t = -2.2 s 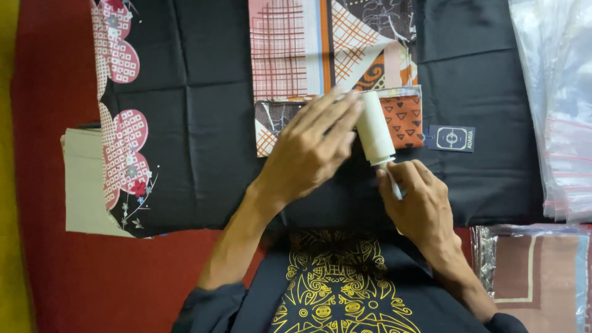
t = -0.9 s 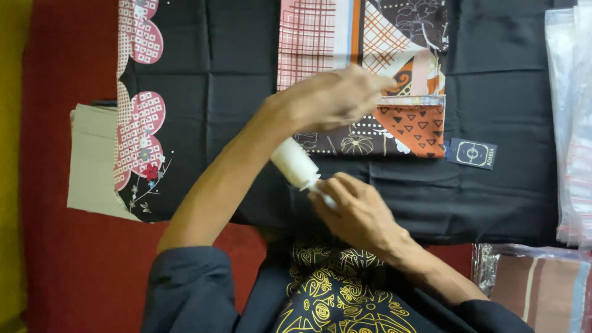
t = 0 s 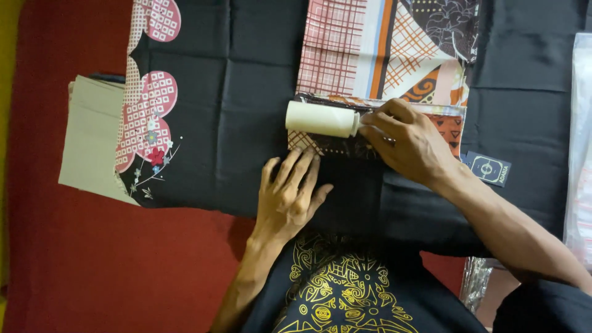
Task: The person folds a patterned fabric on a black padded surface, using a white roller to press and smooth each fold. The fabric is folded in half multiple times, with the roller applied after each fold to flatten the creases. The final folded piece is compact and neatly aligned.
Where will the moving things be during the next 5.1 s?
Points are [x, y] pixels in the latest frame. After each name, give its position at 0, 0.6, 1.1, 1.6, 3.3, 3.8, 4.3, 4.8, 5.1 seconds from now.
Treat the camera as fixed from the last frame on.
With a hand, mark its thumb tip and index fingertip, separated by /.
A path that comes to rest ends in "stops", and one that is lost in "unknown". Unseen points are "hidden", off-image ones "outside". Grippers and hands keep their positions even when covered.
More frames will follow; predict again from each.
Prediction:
white lint roller: [324, 120] [334, 107] [349, 71] [347, 137] outside [436, 12] outside [456, 40] outside
left hand: [332, 184]/[318, 157] [317, 166]/[308, 145] [311, 158]/[305, 139] [303, 144]/[304, 107] [398, 206]/[419, 145] [405, 214]/[426, 154] stops
right hand: [364, 128]/[361, 122] [375, 123]/[372, 116] [386, 101]/[387, 96] [376, 169]/[382, 161] [494, 11]/[489, 18] [477, 23]/[477, 19] outside [499, 53]/[499, 42] outside

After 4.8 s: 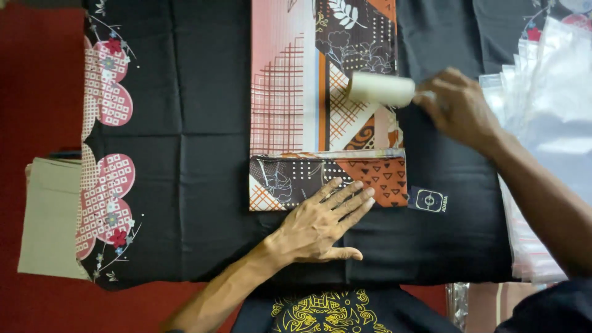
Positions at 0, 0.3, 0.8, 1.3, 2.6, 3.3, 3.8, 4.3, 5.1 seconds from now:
patterned pink, brown and orange fabric: [326, 102] [326, 102] [326, 102] [326, 102] [326, 102] [326, 102] [326, 102] [332, 116] [332, 106]
white lint roller: [383, 89] [407, 2] [305, 144] [304, 1] [277, 13] [325, 23] [463, 66] [483, 119] [486, 119]
left hand: [363, 259]/[373, 198] [361, 258]/[372, 199] [321, 253]/[317, 195] [316, 255]/[315, 194] [324, 254]/[321, 194] [335, 248]/[336, 192] [297, 219]/[298, 197] [273, 209]/[274, 197] [270, 199]/[272, 191]
right hand: [419, 98]/[418, 88] [438, 15]/[435, 14] [343, 138]/[339, 135] [334, 10]/[336, 7] [325, 19]/[316, 28] [359, 32]/[362, 32] [488, 99]/[495, 99] [503, 154]/[517, 145] [395, 195]/[394, 186]

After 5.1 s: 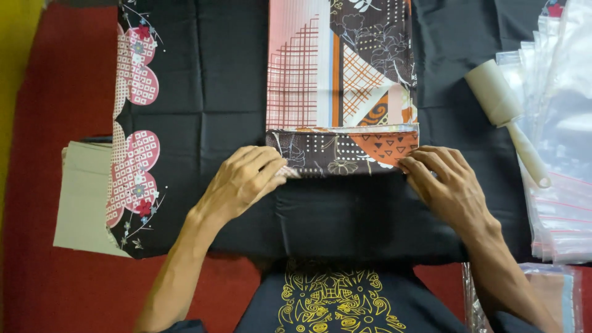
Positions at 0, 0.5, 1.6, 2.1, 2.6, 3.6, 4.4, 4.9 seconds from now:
patterned pink, brown and orange fabric: [342, 85] [343, 124] [343, 118] stops
white lint roller: [495, 95] [495, 95] [495, 95] [495, 95] [495, 95] [491, 96] [377, 98] [427, 29]
left hand: [280, 172]/[282, 165] [274, 238]/[268, 240] [264, 63]/[270, 66] [280, 65]/[275, 48] [330, 116]/[310, 69] [331, 150]/[312, 97] [351, 160]/[325, 103] [346, 140]/[317, 83]
right hand: [403, 169]/[402, 160] [426, 238]/[423, 235] [405, 54]/[405, 56] [401, 55]/[412, 33] [344, 99]/[359, 56] [512, 133]/[520, 125] [408, 118]/[412, 108] [440, 73]/[448, 70]

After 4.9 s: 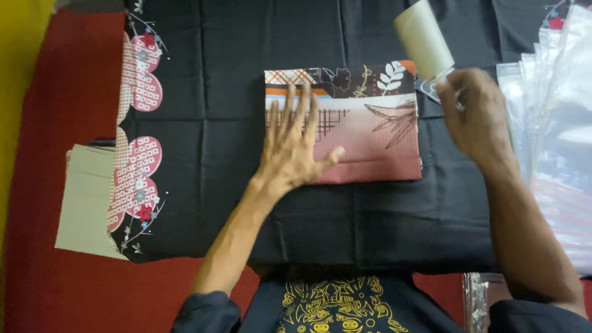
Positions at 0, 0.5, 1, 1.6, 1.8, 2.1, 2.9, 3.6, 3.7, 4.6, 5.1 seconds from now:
white lint roller: [426, 42] [405, 80] [335, 90] [344, 79] [301, 114] [281, 172] [311, 161] [357, 127] [362, 124] [316, 170] [393, 130]
left hand: [344, 151]/[316, 94] [335, 142]/[310, 82] [326, 126]/[297, 68] [275, 73]/[281, 57] [277, 78]/[284, 69] [277, 79]/[282, 75] [289, 182]/[279, 116] [291, 183]/[280, 116] [292, 183]/[280, 116] [299, 191]/[287, 117] [298, 189]/[286, 117]
right hand: [438, 86]/[446, 82] [425, 113]/[433, 110] [363, 120]/[375, 121] [374, 103]/[379, 97] [340, 127]/[339, 123] [324, 185]/[318, 186] [334, 195]/[339, 196] [371, 161]/[380, 166] [377, 158]/[386, 164] [339, 208]/[341, 201] [400, 170]/[410, 171]

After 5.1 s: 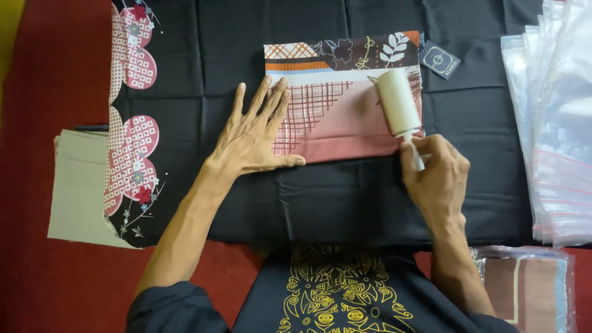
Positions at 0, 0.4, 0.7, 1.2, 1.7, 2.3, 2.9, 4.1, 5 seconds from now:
white lint roller: [399, 104] [326, 157] [389, 128] [357, 115] [299, 73] [285, 102] [332, 131] [363, 123] [396, 105]
left hand: [302, 166]/[289, 93] [303, 169]/[289, 92] [302, 167]/[287, 93] [334, 194]/[327, 159] [332, 189]/[315, 160] [310, 179]/[295, 158] [353, 188]/[340, 158] [385, 199]/[372, 161] [407, 211]/[399, 165]
right hand: [405, 145]/[416, 145] [348, 195]/[353, 194] [399, 168]/[409, 169] [393, 125]/[395, 115] [339, 75]/[340, 74] [324, 95]/[323, 91] [374, 124]/[365, 117] [405, 121]/[398, 113] [436, 110]/[433, 100]

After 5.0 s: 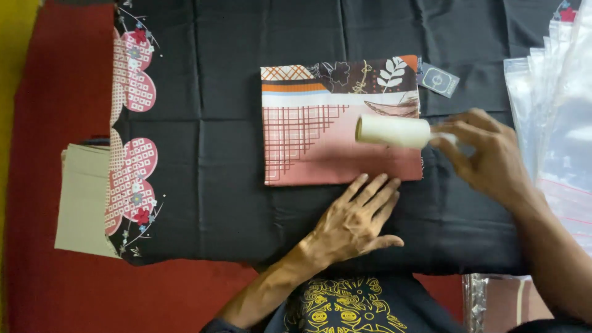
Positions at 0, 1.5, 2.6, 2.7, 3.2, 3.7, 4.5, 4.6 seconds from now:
white lint roller: [394, 131] [423, 69] [311, 94] [288, 146] [266, 77] [435, 46] [468, 107] [468, 107]
left hand: [403, 241]/[397, 192] [410, 250]/[405, 193] [319, 212]/[292, 183] [311, 209]/[286, 183] [308, 208]/[284, 183] [281, 186]/[268, 166] [278, 179]/[259, 167] [278, 179]/[260, 169]
right hand: [434, 138]/[432, 128] [454, 84]/[456, 76] [353, 99]/[348, 94] [331, 137]/[328, 133] [306, 78]/[304, 72] [466, 82]/[477, 77] [390, 103]/[402, 89] [304, 79]/[304, 65]

